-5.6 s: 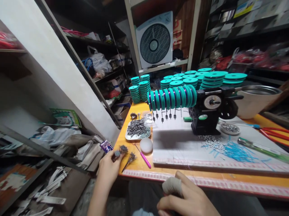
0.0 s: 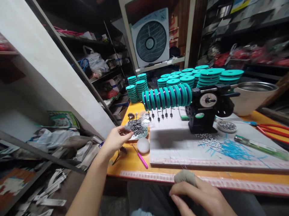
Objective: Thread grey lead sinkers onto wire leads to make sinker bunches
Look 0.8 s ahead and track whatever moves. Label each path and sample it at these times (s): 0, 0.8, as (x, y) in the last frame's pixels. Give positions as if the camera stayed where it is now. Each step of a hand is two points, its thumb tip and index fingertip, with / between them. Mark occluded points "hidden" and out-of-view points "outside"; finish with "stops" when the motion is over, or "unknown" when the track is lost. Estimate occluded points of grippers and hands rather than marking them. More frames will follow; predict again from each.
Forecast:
bunch of grey-tipped wire leads: (124, 131) (152, 188)
left hand: (137, 132)/(133, 134) (163, 192)/(167, 191)
right hand: (178, 192)/(172, 199) (185, 203)/(183, 212)

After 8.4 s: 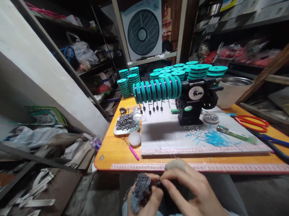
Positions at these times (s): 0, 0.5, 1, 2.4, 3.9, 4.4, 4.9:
bunch of grey-tipped wire leads: hidden (134, 191) (136, 190) (133, 191) hidden hidden (92, 187)
right hand: (168, 179)/(163, 185) (167, 183)/(160, 189) (168, 183)/(160, 188) (166, 186)/(158, 190) (172, 199)/(162, 181) (164, 194)/(157, 188) (163, 186)/(162, 200)

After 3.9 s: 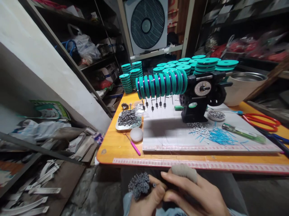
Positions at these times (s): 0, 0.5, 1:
right hand: (173, 194)/(163, 177) (165, 189)/(158, 183) (164, 181)/(163, 194)

